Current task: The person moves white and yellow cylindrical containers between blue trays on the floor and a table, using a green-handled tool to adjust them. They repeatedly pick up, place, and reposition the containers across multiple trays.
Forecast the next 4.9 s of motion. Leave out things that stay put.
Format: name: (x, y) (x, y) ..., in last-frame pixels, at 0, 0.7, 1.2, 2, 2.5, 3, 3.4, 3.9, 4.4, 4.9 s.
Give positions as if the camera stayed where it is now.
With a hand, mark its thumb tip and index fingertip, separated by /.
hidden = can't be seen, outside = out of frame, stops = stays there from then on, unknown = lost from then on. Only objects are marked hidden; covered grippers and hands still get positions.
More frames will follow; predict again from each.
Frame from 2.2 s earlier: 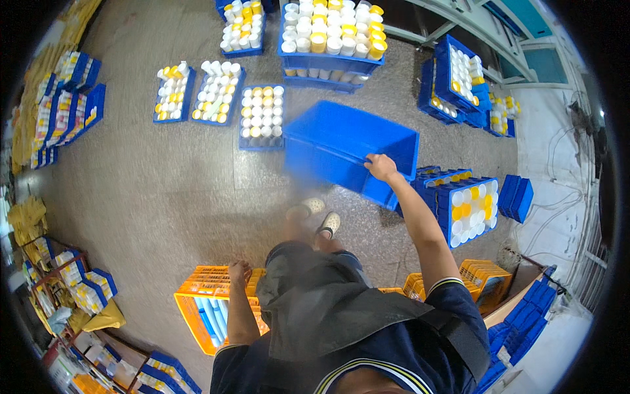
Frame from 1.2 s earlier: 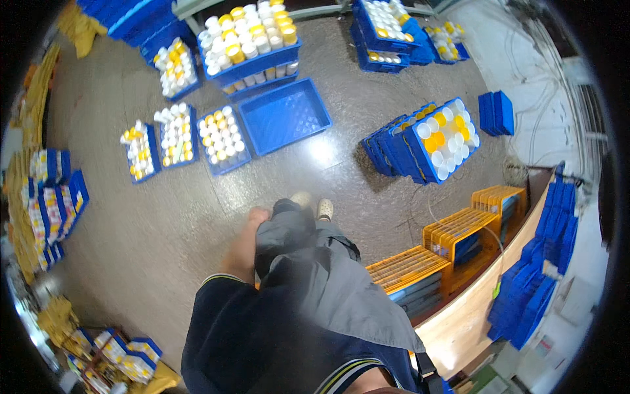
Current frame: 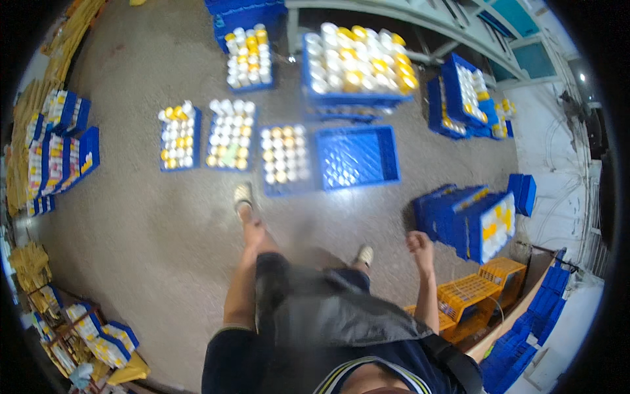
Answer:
white cup of beads: (216, 105) (216, 104) (229, 100) (289, 127) stops
white cup of beads: (226, 105) (226, 105) (240, 111) (290, 139) stops
white cup of beads: (238, 106) (238, 106) (266, 113) (291, 150) stops
white cup of beads: (249, 107) (247, 106) (268, 123) (291, 160) (287, 160) hidden hidden hidden (296, 164) (296, 164)
translucent white cup of beads: hidden hidden hidden (221, 110) (221, 110) (221, 110) (222, 109) (219, 105) (261, 130) (263, 130)
translucent white cup of beads: hidden hidden hidden (231, 111) (231, 111) (231, 111) (231, 110) (229, 108) (262, 144) (266, 143)
yellow cup of beads: hidden hidden hidden (241, 111) (241, 111) (241, 111) (242, 110) (250, 105) (274, 159) (276, 161)
translucent white cup of beads: hidden hidden (251, 111) (251, 111) (251, 111) (251, 111) (252, 110) (253, 113) (263, 143) (274, 172)
left hand: (262, 221)/(259, 219) (225, 108)/(218, 105) (233, 105)/(229, 103) (290, 134)/(290, 133) (268, 153)/(271, 156) (260, 142)/(266, 143) (226, 109)/(226, 112) (225, 107)/(221, 108) (261, 138)/(259, 138) (265, 141)/(265, 139)
right hand: (406, 243)/(405, 239) (249, 116)/(244, 107) (272, 120)/(276, 118) (298, 165)/(299, 164) (297, 163)/(299, 163) (261, 149)/(259, 145) (241, 113)/(246, 110) (254, 113)/(256, 109) (273, 167)/(275, 164) (275, 175)/(276, 175)

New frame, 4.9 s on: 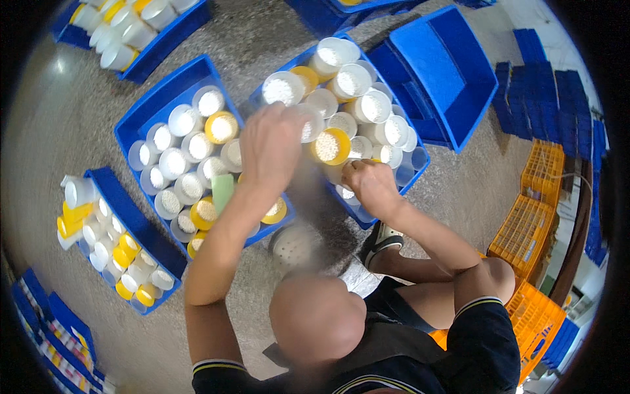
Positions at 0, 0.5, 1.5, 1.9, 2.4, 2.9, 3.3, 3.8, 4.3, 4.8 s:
yellow cup of beads: (330, 147) (314, 155) stops
translucent white cup of beads: (345, 172) (339, 177) (320, 192) stops
light green paper slip: (222, 192) (222, 192) (222, 192) (222, 192) (222, 192) (222, 192) (222, 192) (226, 218) (223, 223) (225, 230)
handful of small white beads: hidden hidden (212, 158) (216, 140) (215, 151) (214, 185) (214, 208) (219, 235) (213, 240) hidden
left hand: (302, 118)/(297, 113) (275, 157)/(285, 168) (190, 154)/(205, 133) (194, 137)/(208, 116) (192, 148)/(206, 129) (194, 182)/(205, 165) (193, 206)/(202, 192) (199, 236)/(205, 222) (194, 238)/(201, 236) (207, 219)/(219, 234)
right hand: (353, 179)/(355, 178) (320, 180)/(313, 169) (208, 107)/(205, 102) (208, 118)/(202, 115) (213, 114)/(211, 115) (247, 153)/(247, 153) (244, 160)/(243, 157) (242, 229)/(229, 205) (253, 244)/(232, 225) (248, 186)/(239, 163)

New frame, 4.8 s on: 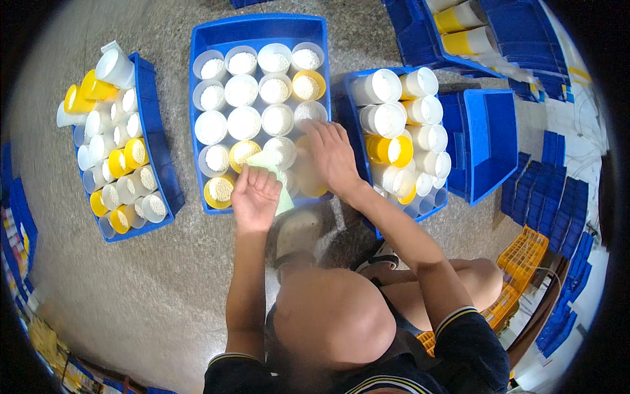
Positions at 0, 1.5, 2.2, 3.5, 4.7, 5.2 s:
handful of small white beads: hidden hidden hidden (288, 202) (293, 207) (278, 216)
left hand: (242, 164)/(248, 184) (241, 163)/(249, 185) (242, 161)/(251, 183) (274, 187)/(290, 185) (282, 190)/(298, 187) (268, 200)/(276, 204)
right hand: (300, 152)/(306, 126) (319, 113)/(314, 100) (311, 87)/(306, 86) (326, 201)/(310, 189) (316, 194)/(308, 185) (332, 203)/(319, 191)

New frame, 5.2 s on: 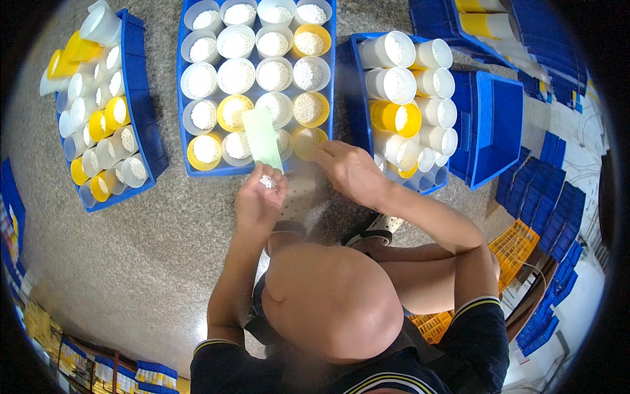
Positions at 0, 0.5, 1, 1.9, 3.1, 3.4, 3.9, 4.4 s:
handful of small white beads: (268, 181) (269, 178) (278, 173) hidden (338, 129) (330, 136) (327, 142) (314, 166)
left hand: (258, 163)/(266, 168) (257, 159)/(268, 167) (268, 153)/(287, 147) (290, 120)/(308, 106) (208, 67)/(204, 55) (209, 65)/(207, 54) (207, 65)/(206, 56) (192, 78)/(178, 60)
right hand: (329, 169)/(316, 155) (311, 152)/(308, 147) (303, 183)/(292, 166) (320, 103)/(289, 103) (344, 111)/(330, 111) (336, 118)/(320, 120) (329, 123)/(314, 131) (313, 139)/(298, 152)

